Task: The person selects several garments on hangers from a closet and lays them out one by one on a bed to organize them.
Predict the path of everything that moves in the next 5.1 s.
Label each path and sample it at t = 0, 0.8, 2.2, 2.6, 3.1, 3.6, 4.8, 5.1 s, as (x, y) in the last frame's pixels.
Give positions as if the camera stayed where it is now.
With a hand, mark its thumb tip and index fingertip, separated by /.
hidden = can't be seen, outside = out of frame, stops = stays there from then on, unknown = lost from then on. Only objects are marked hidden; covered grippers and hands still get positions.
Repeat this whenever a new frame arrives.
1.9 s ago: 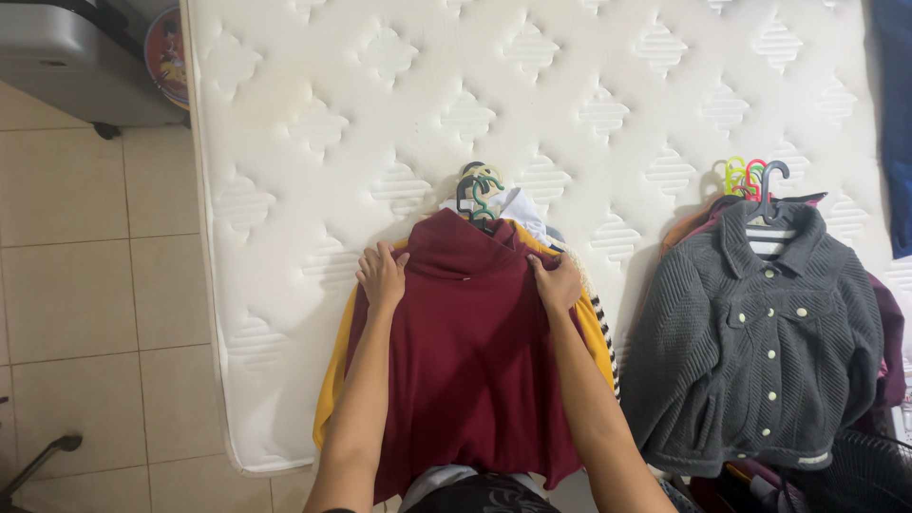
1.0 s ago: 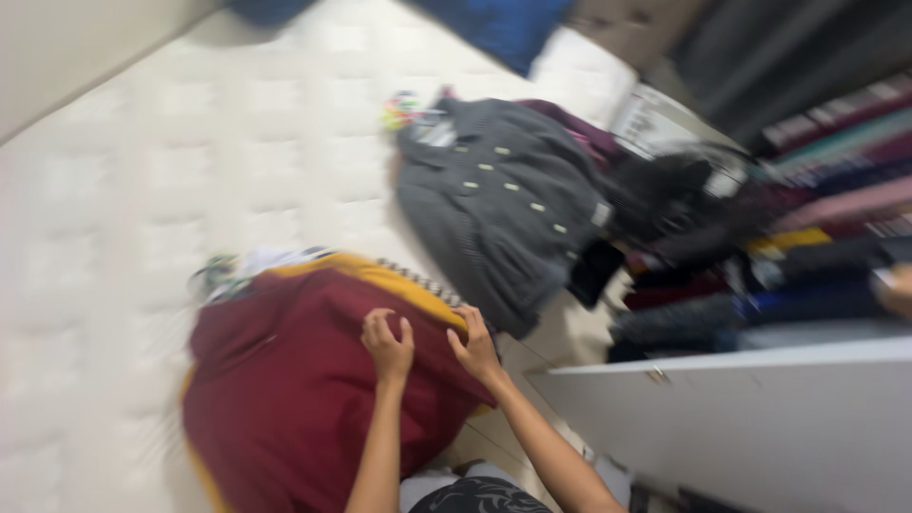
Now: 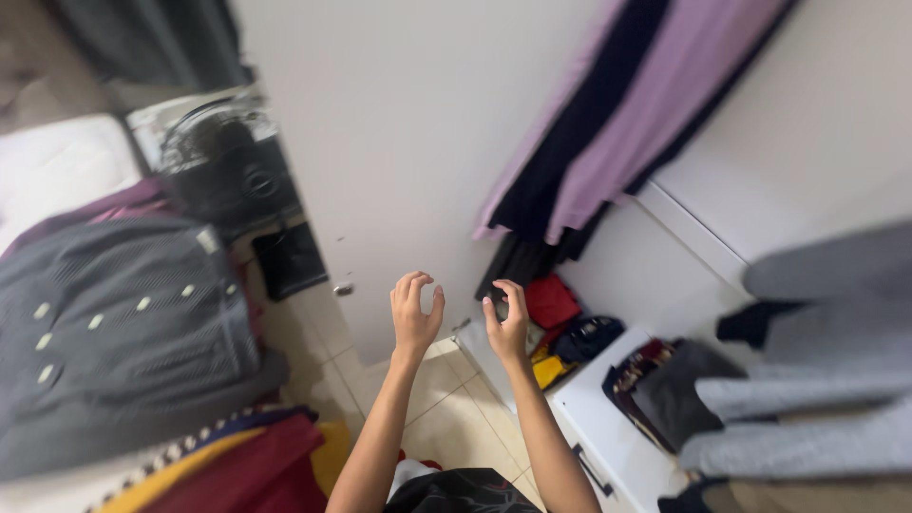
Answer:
left hand: (438, 288)/(430, 280) (519, 173)/(522, 153) outside outside outside outside (296, 499)/(290, 502) outside
right hand: (487, 299)/(495, 283) (558, 227)/(574, 218) outside outside outside outside (373, 319)/(399, 310) (297, 365)/(325, 343)

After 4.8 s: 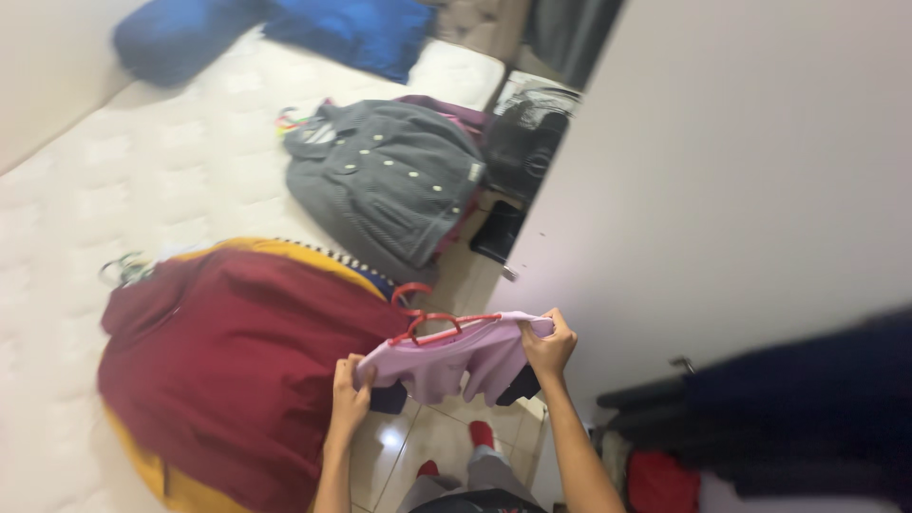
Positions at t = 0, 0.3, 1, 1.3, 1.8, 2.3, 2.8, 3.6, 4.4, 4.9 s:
left hand: (373, 366)/(368, 363) (327, 396)/(317, 416) (306, 424)/(293, 458) (290, 417)/(279, 461) (145, 351)/(123, 398) (151, 358)/(135, 385) (169, 369)/(133, 393) (201, 377)/(168, 393) (223, 488)/outside outside
right hand: (518, 314)/(541, 328) (449, 292)/(475, 297) (395, 277)/(417, 275) (375, 272)/(402, 268) (276, 220)/(314, 219) (249, 268)/(280, 264) (259, 287)/(289, 279) (214, 318)/(204, 287) (209, 433)/(175, 429) outside

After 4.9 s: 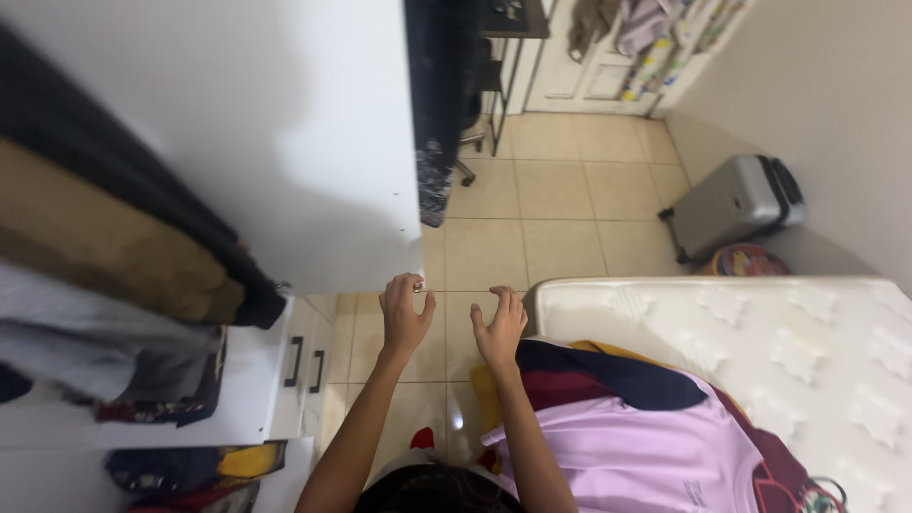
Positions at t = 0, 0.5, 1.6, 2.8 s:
left hand: (431, 294)/(421, 280) (227, 244)/(208, 238) outside unknown
right hand: (475, 307)/(493, 289) (286, 235)/(291, 213) outside unknown

